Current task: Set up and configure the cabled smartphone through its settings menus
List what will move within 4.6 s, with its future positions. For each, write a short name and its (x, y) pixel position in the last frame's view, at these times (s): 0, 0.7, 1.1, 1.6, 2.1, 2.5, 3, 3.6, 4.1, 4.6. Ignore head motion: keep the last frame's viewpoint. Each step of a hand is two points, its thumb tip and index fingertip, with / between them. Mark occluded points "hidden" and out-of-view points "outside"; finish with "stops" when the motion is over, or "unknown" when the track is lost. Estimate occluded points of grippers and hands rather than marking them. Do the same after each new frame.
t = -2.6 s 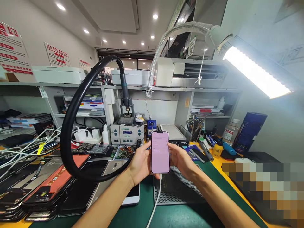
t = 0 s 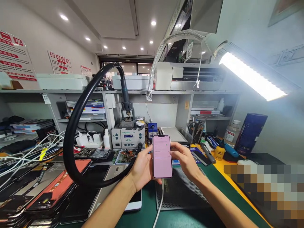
left hand: (155, 145)/(170, 154) (155, 146)/(170, 153) (155, 145)/(170, 152) (155, 145)/(169, 153) (155, 147)/(171, 154) (156, 146)/(171, 154) (150, 143)/(166, 150) stops
right hand: (169, 152)/(164, 147) (173, 142)/(166, 147) (177, 144)/(173, 137) (166, 155)/(165, 142) (167, 154)/(165, 137) (170, 150)/(171, 134) (166, 170)/(156, 150) (167, 168)/(157, 150) (164, 153)/(157, 149) (164, 152)/(157, 149)

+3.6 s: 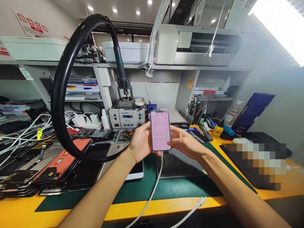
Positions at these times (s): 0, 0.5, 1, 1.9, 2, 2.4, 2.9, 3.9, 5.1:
right hand: (168, 145)/(158, 129) (165, 132)/(158, 128) (166, 131)/(158, 128) (166, 141)/(159, 128) (167, 142)/(158, 128) (168, 142)/(158, 128) (168, 142)/(159, 130) (166, 131)/(158, 128) (170, 148)/(158, 129)

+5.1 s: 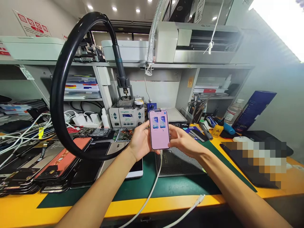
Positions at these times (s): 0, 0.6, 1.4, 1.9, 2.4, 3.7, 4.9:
right hand: (169, 146)/(157, 127) (161, 136)/(159, 129) (164, 135)/(160, 127) (165, 137)/(160, 127) (165, 137)/(160, 126) (171, 129)/(164, 123) (170, 150)/(156, 128)

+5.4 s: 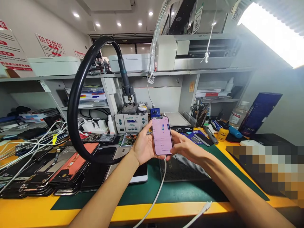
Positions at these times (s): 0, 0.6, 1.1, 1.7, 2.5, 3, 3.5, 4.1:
left hand: (151, 123)/(169, 134) (156, 127)/(170, 133) (157, 127)/(172, 135) (152, 131)/(169, 135) stops
right hand: (171, 151)/(160, 133) (172, 147)/(161, 132) (172, 148)/(162, 132) (165, 139)/(158, 136) (165, 152)/(158, 137) (164, 140)/(158, 136) (164, 143)/(158, 136) (165, 151)/(158, 138)

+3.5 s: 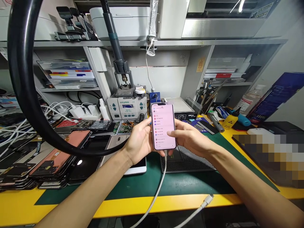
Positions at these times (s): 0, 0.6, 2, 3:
right hand: (167, 133)/(160, 124) (168, 141)/(159, 126) (167, 131)/(160, 124) (167, 132)/(160, 125)

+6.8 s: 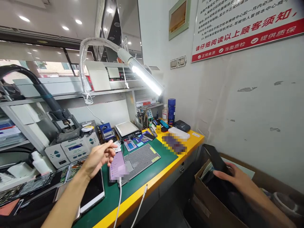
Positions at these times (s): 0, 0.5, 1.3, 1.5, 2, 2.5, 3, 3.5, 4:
black smartphone with punch-hole screen: (216, 161) (113, 138) (112, 143) (112, 142) (115, 143) (116, 143) (115, 143) (111, 142) (112, 143)
left hand: (115, 141)/(118, 147) (105, 139)/(118, 136) (102, 140)/(117, 138) (103, 139)/(118, 138) (107, 140)/(120, 138) (108, 140)/(120, 138) (105, 139)/(121, 138) (98, 137)/(116, 136) (109, 153)/(116, 138)
right hand: (215, 167)/(216, 163) (109, 153)/(118, 133) (113, 150)/(111, 140) (116, 150)/(111, 141) (119, 135)/(111, 140) (118, 136)/(111, 140) (120, 134)/(110, 139) (117, 155)/(111, 140) (119, 153)/(110, 140)

